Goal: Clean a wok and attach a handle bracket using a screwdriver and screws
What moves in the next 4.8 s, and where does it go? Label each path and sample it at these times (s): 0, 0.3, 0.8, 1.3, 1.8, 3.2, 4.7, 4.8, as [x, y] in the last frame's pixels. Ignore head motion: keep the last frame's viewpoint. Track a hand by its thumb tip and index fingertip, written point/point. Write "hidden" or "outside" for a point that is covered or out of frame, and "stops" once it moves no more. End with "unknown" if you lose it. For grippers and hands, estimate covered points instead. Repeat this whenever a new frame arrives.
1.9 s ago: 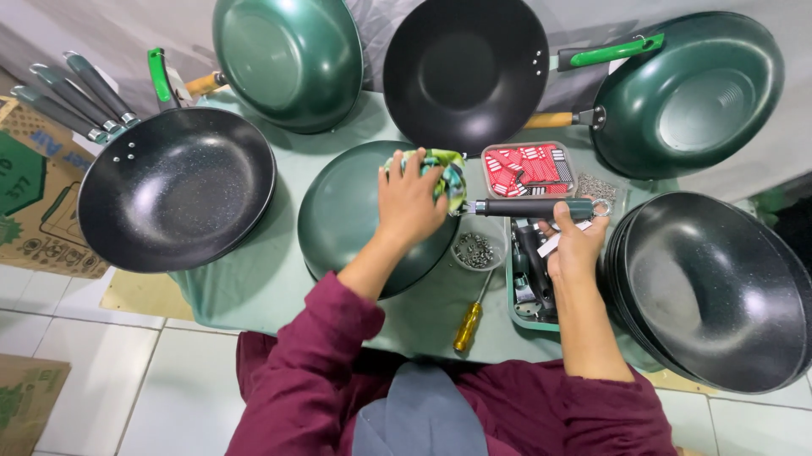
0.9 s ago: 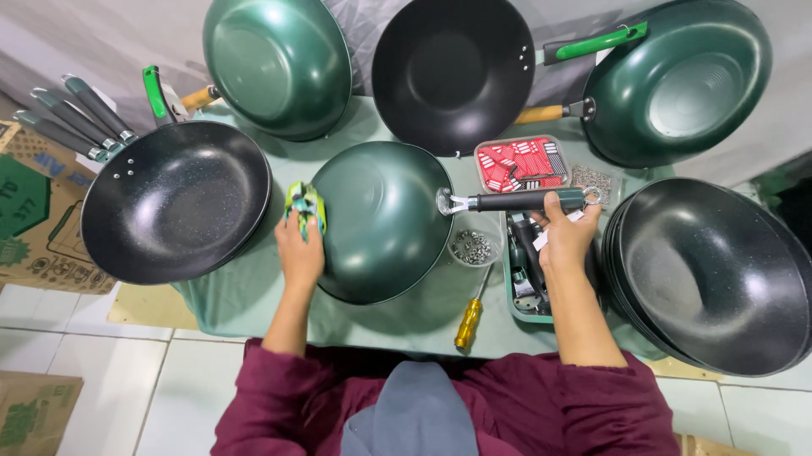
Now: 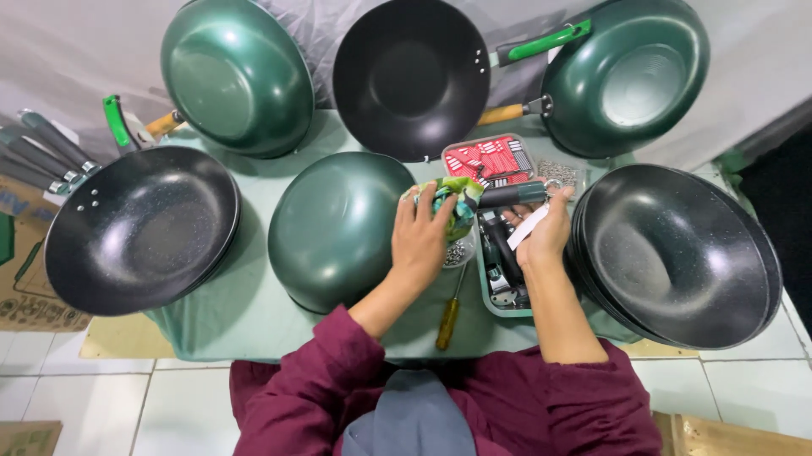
green patterned cloth: [452, 204] [498, 189] [544, 186] [460, 196] [559, 185] [564, 185] [509, 203] [482, 204]
left hand: [446, 213]/[456, 194] [488, 196]/[502, 178] [534, 194]/[549, 173] [448, 209]/[462, 185] [550, 199]/[562, 176] [553, 200]/[569, 178] [498, 213]/[505, 194] [473, 214]/[479, 197]
right hand: [572, 188]/[544, 180] [582, 185]/[545, 177] [594, 179]/[554, 181] [593, 192]/[548, 179] [592, 180]/[560, 187] [592, 179]/[558, 190] [578, 197]/[545, 196] [564, 191]/[545, 196]

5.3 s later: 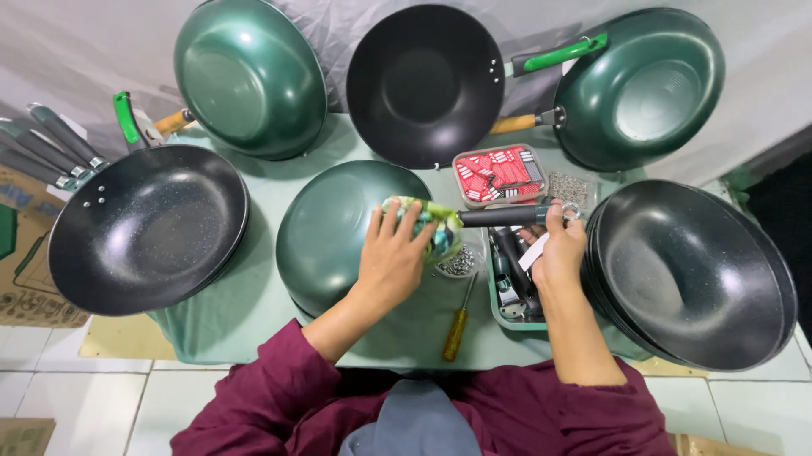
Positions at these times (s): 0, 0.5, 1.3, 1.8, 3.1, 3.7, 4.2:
green patterned cloth: [426, 228] [416, 166] [290, 217] [314, 296] [295, 232] [388, 261] [417, 180]
left hand: [424, 243]/[435, 222] [413, 173]/[407, 163] [295, 227]/[283, 221] [337, 320]/[302, 296] [310, 254]/[291, 239] [406, 293]/[402, 259] [418, 186]/[413, 174]

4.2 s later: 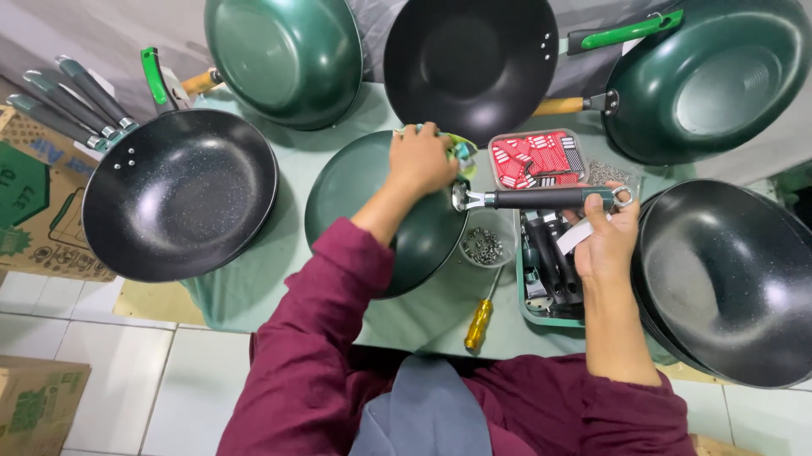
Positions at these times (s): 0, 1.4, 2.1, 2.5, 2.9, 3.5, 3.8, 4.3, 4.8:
green patterned cloth: [452, 153] [318, 241] [435, 215] [407, 154] [336, 192] [399, 255] [440, 188] [437, 133] [371, 135]
left hand: [453, 160]/[448, 146] [327, 260]/[310, 248] [446, 245]/[451, 214] [418, 174]/[408, 151] [346, 213]/[330, 194] [419, 287]/[412, 255] [451, 217]/[451, 185] [434, 137]/[424, 127] [364, 139]/[359, 142]

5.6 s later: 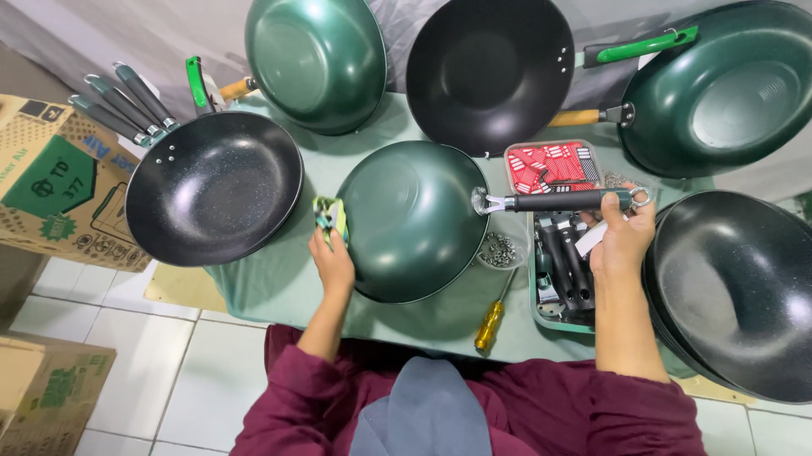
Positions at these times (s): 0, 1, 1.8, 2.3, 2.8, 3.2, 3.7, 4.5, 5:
green wok with dark gray handle: [411, 222] [407, 213] [412, 216] [410, 212] [406, 207] [405, 208] [413, 213] [410, 211] [397, 209]
green patterned cloth: [330, 218] [450, 183] [341, 219] [392, 278] [454, 185] [472, 146] [441, 127] [337, 192] [330, 254]
left hand: [336, 233]/[324, 227] [462, 208]/[455, 177] [350, 240]/[334, 224] [416, 301]/[398, 276] [459, 211]/[465, 182] [476, 154]/[465, 143] [434, 122]/[419, 124] [342, 210]/[329, 199] [364, 279]/[325, 254]

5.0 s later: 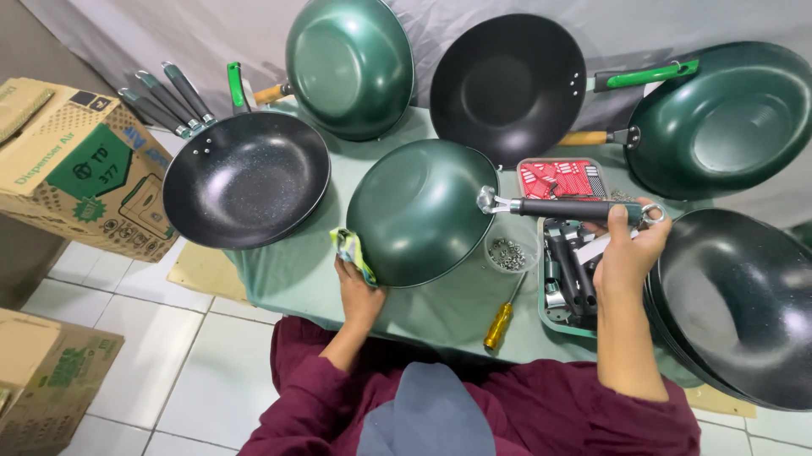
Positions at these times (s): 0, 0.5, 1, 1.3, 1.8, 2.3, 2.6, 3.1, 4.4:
green wok with dark gray handle: [422, 213] [421, 204] [420, 203] [429, 212] [420, 242] [381, 236] [351, 218] [265, 171] [264, 181]
green patterned cloth: [353, 253] [333, 225] [325, 225] [322, 239] [332, 318] [330, 339] [330, 327] [304, 265] [370, 273]
left hand: [382, 280]/[348, 252] [352, 249]/[333, 227] [340, 246]/[332, 231] [335, 250]/[329, 254] [326, 282]/[334, 299] [316, 309]/[317, 305] [307, 299]/[319, 307] [263, 227]/[276, 252] [370, 249]/[356, 268]
right hand: [617, 211]/[640, 200] [619, 226]/[660, 201] [565, 231]/[579, 221] [502, 272]/[502, 264] [471, 268]/[474, 259] [455, 250]/[451, 245] [429, 230]/[425, 223] [343, 174]/[342, 179] [386, 237]/[384, 232]

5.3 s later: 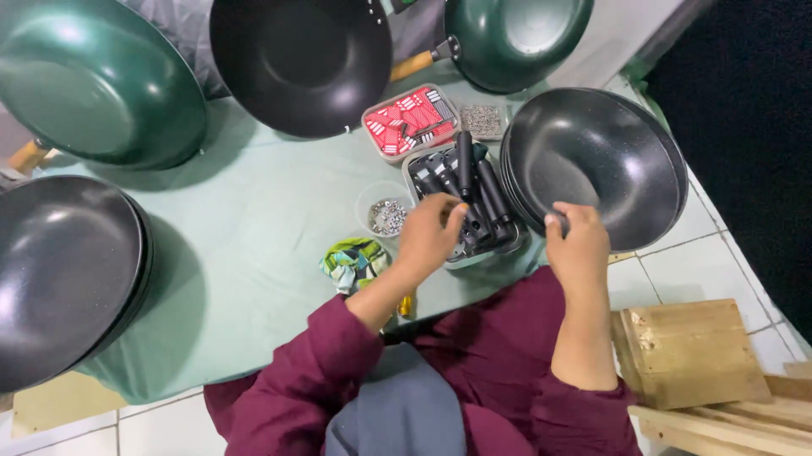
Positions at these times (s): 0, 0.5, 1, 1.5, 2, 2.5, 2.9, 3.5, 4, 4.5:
black speckled wok without handle: [594, 168] [587, 162] [587, 159] [579, 122] [423, 137] [269, 223] [249, 229] [256, 217] stops
left hand: [466, 209]/[460, 206] [539, 183]/[526, 207] [531, 182]/[530, 209] [511, 184]/[510, 209] [348, 213]/[356, 233] [265, 309]/[282, 317] [252, 306]/[269, 316] [333, 284]/[362, 306] [444, 269]/[455, 286] [424, 258]/[433, 268]
right hand: [550, 222]/[556, 210] [542, 223]/[550, 206] [558, 202]/[537, 220] [555, 202]/[537, 220] [477, 221]/[474, 241] [357, 219]/[368, 241] [357, 235]/[357, 238] [456, 190]/[454, 188] [444, 232]/[444, 220] [448, 209]/[444, 204]

